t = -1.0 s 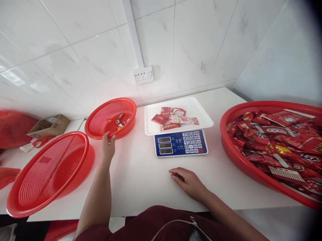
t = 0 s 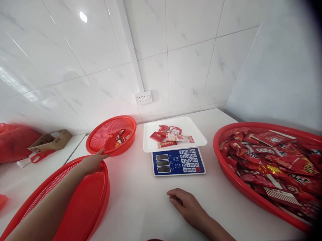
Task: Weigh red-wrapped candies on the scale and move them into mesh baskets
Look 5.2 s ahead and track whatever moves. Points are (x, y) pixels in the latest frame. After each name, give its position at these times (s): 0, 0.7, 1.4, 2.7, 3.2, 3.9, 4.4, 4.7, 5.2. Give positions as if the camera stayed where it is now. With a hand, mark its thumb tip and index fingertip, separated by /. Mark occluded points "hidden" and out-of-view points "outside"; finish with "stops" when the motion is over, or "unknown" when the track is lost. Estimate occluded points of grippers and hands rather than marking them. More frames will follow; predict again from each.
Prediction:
red mesh basket with sticker: (65, 203) (91, 194) (112, 144) stops
square red candy packet: (157, 137) (157, 137) (157, 137) (131, 129) hidden hidden hidden hidden hidden
red and gold candy bar: (168, 144) (168, 144) (168, 144) (168, 144) (164, 143) (131, 149) (94, 156) stops
long pink candy packet: (182, 139) (182, 139) (182, 139) (182, 139) (182, 139) (174, 143) (172, 139) (143, 129) hidden
left hand: (98, 167)/(110, 156) (92, 156)/(87, 155) (89, 149)/(86, 150) (137, 132)/(137, 126) (157, 144)/(156, 144) (128, 139)/(128, 135) (81, 144)/(84, 140) (75, 147)/(77, 143) (73, 149)/(74, 144)
right hand: (171, 197)/(167, 196) (171, 197)/(166, 196) (170, 196)/(166, 196) (170, 197)/(167, 195) (171, 197)/(167, 195) (176, 148)/(171, 143) (171, 141)/(171, 144) (140, 123)/(141, 121) (172, 140)/(169, 131)

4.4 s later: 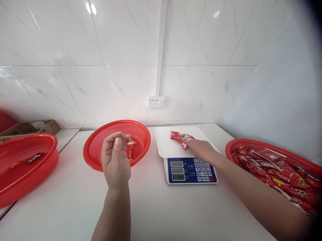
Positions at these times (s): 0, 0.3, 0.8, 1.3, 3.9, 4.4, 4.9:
long pink candy packet: (185, 146) (161, 132) hidden hidden (112, 158) stops
large red and white candy packet: (180, 138) (180, 138) (182, 139) (173, 135) (126, 147) stops
dark red candy packet: hidden hidden hidden hidden hidden outside (311, 152)
left hand: (117, 139)/(121, 135) (111, 141)/(114, 136) (110, 143)/(113, 138) (105, 145)/(108, 139) unknown
right hand: (189, 148)/(187, 151) (166, 125)/(163, 123) (189, 147)/(184, 137) (170, 135)/(167, 128) unknown

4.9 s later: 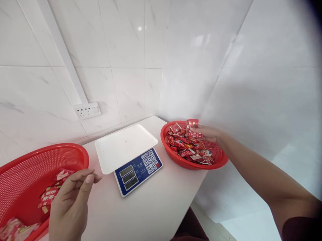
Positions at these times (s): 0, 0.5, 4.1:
red candy with yellow label: (195, 135) (126, 147) (107, 158)
dark red candy packet: (193, 124) (137, 134) (126, 146)
left hand: (91, 176)/(89, 172) (75, 182)/(79, 176) (89, 176)/(85, 172)
right hand: (189, 129)/(188, 131) (132, 143)/(136, 141) (179, 145)/(180, 141)

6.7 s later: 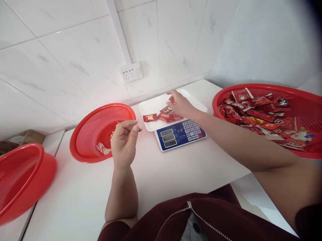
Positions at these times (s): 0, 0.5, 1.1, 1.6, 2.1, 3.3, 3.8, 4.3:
small orange-red candy: (172, 99) (200, 148) (196, 158) (278, 113) hidden hidden hidden hidden
red candy with dark lettering: hidden hidden hidden hidden hidden (236, 112) (196, 107) (182, 110)
left hand: (137, 126)/(137, 123) (184, 143)/(186, 138) (199, 156)/(202, 156) (192, 156)/(189, 155) (191, 160)/(188, 159) (190, 161)/(189, 160) (189, 164)/(192, 161) (192, 167)/(195, 163)
right hand: (168, 104)/(166, 95) (197, 145)/(194, 128) (195, 160)/(184, 149) (272, 120)/(262, 108) (256, 118)/(251, 114) (239, 112)/(231, 103) (197, 104)/(196, 98) (194, 152)/(192, 154)

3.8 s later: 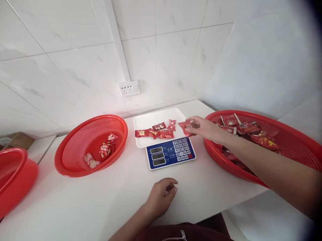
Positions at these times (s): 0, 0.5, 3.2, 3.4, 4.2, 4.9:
red mesh basket: (12, 179) (12, 179) (80, 173) (89, 160) stops
red candy with yellow label: (141, 133) (141, 133) (141, 133) (141, 133) (150, 133) hidden
red candy with dark lettering: (186, 128) (173, 129) stops
left hand: (175, 188)/(178, 184) (178, 192)/(182, 187) (55, 162)/(40, 173) (62, 155)/(51, 159) (158, 137)/(152, 133) (129, 170)/(125, 152)
right hand: (186, 126)/(186, 119) (180, 175)/(179, 177) (175, 181)/(173, 184) (175, 181)/(172, 183) (176, 182)/(173, 184) (167, 137)/(166, 128)

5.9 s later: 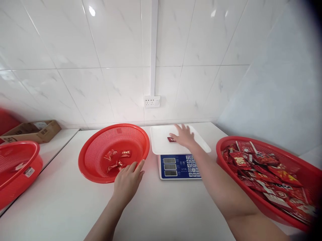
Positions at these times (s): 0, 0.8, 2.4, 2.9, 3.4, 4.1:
dark red candy packet: (172, 139) (108, 145) stops
left hand: (141, 170)/(143, 161) (135, 171)/(141, 165) (135, 165)/(136, 160) stops
right hand: (169, 134)/(174, 125) (142, 144)/(140, 128) (265, 170)/(253, 160) (248, 187)/(236, 173) (245, 189)/(243, 186) (274, 159)/(272, 146)

